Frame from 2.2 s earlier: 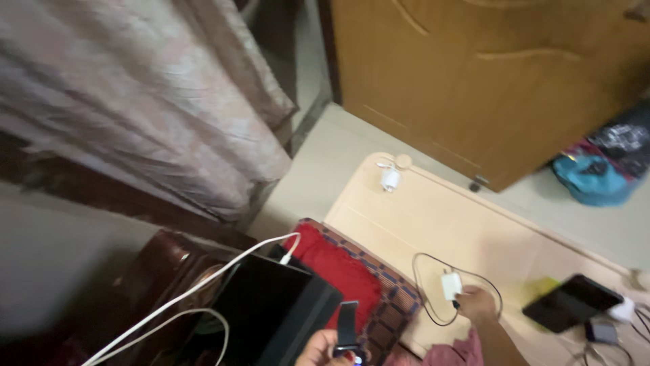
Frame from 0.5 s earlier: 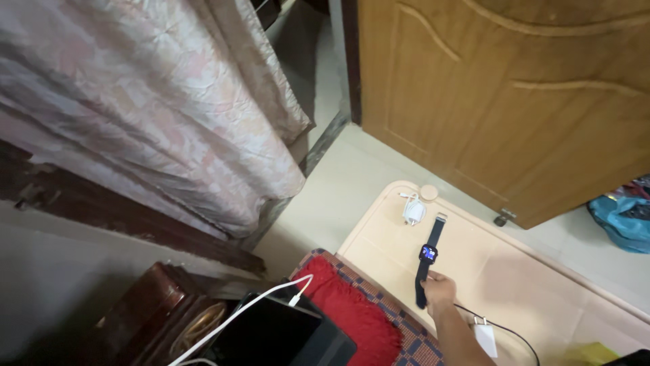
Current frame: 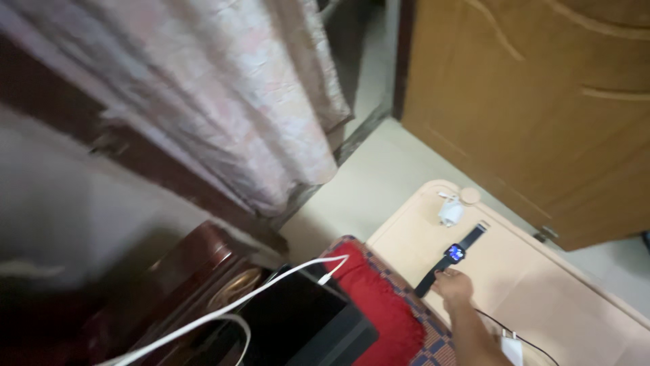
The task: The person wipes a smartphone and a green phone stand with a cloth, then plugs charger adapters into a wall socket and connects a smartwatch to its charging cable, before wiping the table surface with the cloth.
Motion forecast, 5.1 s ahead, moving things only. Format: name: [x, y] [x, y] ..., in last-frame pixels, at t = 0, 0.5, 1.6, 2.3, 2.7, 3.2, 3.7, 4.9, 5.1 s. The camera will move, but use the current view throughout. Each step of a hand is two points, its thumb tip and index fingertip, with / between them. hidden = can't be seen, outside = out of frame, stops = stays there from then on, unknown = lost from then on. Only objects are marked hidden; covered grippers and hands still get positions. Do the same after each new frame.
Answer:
right hand: [434, 271]/[442, 268] [419, 279]/[419, 264] unknown

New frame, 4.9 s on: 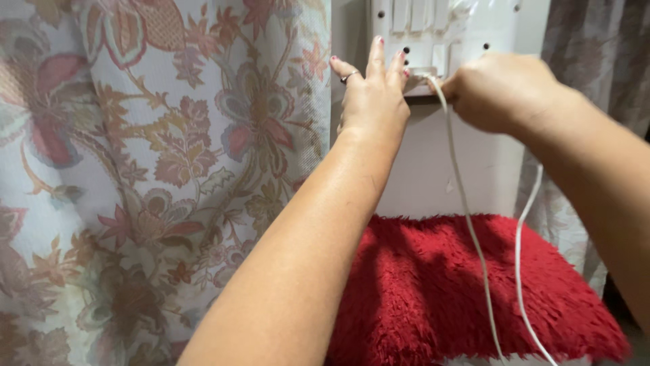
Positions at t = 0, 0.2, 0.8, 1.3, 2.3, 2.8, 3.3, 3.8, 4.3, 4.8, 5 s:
left hand: [377, 113]/[401, 72] [381, 115]/[407, 73] [384, 98]/[403, 72] [412, 309]/[414, 283] outside outside outside outside outside outside outside
right hand: [454, 96]/[432, 99] [480, 104]/[431, 86] [477, 114]/[458, 113] [462, 283]/[445, 253] outside outside outside outside outside outside outside

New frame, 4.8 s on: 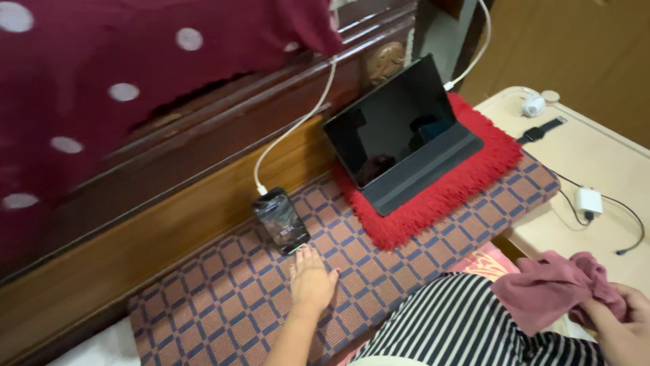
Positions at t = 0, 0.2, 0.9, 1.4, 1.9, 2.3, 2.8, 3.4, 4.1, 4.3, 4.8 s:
white charger with black cable: [589, 200] [589, 200] [589, 200] [593, 211] [624, 223] [615, 243] outside outside outside outside outside
pink cloth: [554, 290] [562, 299] [626, 320] [620, 324] [621, 317] [636, 311] stops
left hand: [337, 271]/[311, 248] [337, 272]/[316, 250] [523, 307]/[522, 295] [601, 243]/[581, 228] [620, 241]/[604, 215] [616, 243]/[608, 234] [635, 282]/[630, 272] outside outside outside outside/[631, 312]
right hand: [587, 296]/[598, 294] [595, 311]/[604, 302] [625, 325]/[635, 314] [596, 334]/[618, 325] [598, 329]/[626, 311] [646, 280]/[644, 263] [624, 330]/[636, 311] outside outside outside outside

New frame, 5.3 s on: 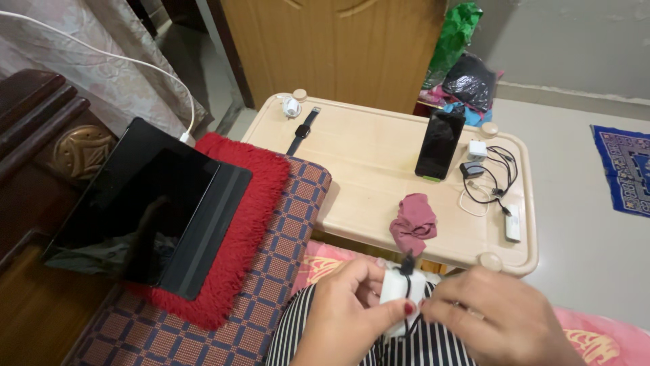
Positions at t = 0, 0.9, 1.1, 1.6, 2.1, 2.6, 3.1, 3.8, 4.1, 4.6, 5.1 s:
white charger with black cable: [402, 301] [413, 321] [403, 299] [393, 283] [416, 322] [408, 307] [409, 315] [410, 307] [412, 306] [409, 300] [403, 301]
left hand: [410, 307]/[393, 288] [411, 319]/[407, 296] [393, 291]/[391, 273] [384, 278]/[373, 270] [418, 325]/[410, 298] [413, 312]/[400, 281] [419, 329]/[411, 293] [423, 318]/[403, 289] [418, 314]/[405, 275] [401, 301]/[397, 267] [395, 297]/[394, 272]
right hand: [449, 317]/[435, 304] [417, 284]/[413, 273] [409, 296]/[407, 276] [428, 350]/[425, 336] [438, 315]/[446, 297] [429, 303]/[438, 283] [430, 305]/[425, 288] [444, 297]/[444, 279] [449, 301]/[452, 271] [435, 308]/[424, 291] [429, 315]/[425, 299]

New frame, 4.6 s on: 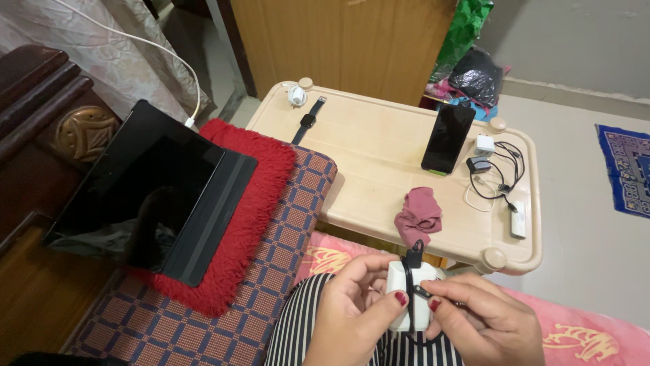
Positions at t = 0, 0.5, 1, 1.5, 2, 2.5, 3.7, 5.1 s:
white charger with black cable: [411, 296] [405, 297] [409, 297] [409, 298] [409, 293] [407, 310] [420, 318] [397, 291]
left hand: [403, 297]/[400, 263] [397, 293]/[396, 268] [403, 294]/[397, 266] [409, 304]/[398, 267] [421, 308]/[402, 266] [433, 321]/[420, 286] [427, 313]/[424, 292] [406, 296]/[405, 278]
right hand: [437, 304]/[426, 287] [430, 311]/[426, 295] [435, 308]/[426, 294] [441, 311]/[435, 302] [435, 300]/[444, 291] [423, 306]/[411, 287] [450, 269]/[451, 276] [423, 284]/[411, 273]

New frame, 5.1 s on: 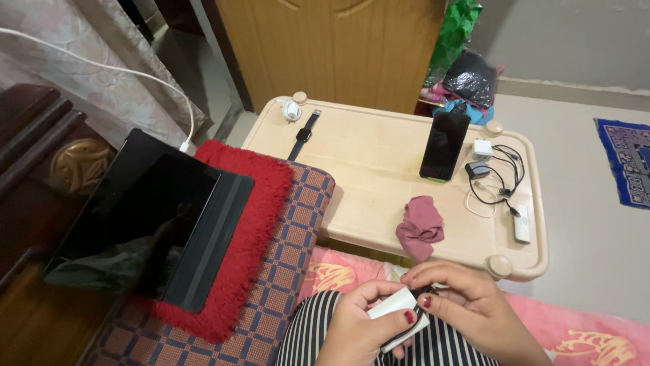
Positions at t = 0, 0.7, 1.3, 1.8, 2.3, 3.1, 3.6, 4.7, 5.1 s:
white charger with black cable: [398, 318] [366, 250] [336, 196] [267, 151] [264, 138] [261, 145] stops
pink cloth: [420, 227] [420, 227] [420, 227] [420, 227] [422, 243] [424, 249] [439, 240] stops
black smartphone: [445, 145] [445, 145] [445, 145] [445, 145] [445, 145] [445, 145] [445, 145] [445, 145] [463, 138]
green phone stand: [436, 180] [436, 180] [436, 180] [436, 180] [436, 180] [436, 180] [436, 180] [436, 180] [449, 172]
tangle of adapters and cables: [495, 178] [495, 178] [495, 178] [495, 178] [495, 178] [495, 178] [496, 177] [494, 217] [494, 217]
left hand: [410, 315]/[409, 295] [361, 252]/[361, 234] [344, 199]/[337, 187] [271, 151]/[261, 151] [294, 147]/[278, 130] [406, 251]/[403, 235] [415, 214]/[412, 205] [424, 210]/[419, 201] [440, 198]/[439, 188]
right hand: [427, 303]/[414, 291] [400, 263]/[395, 255] [365, 230]/[368, 222] [397, 219]/[406, 211] [412, 250]/[428, 241] [445, 234]/[447, 225] [472, 201]/[477, 192] [465, 146]/[472, 129] [476, 139]/[474, 128]

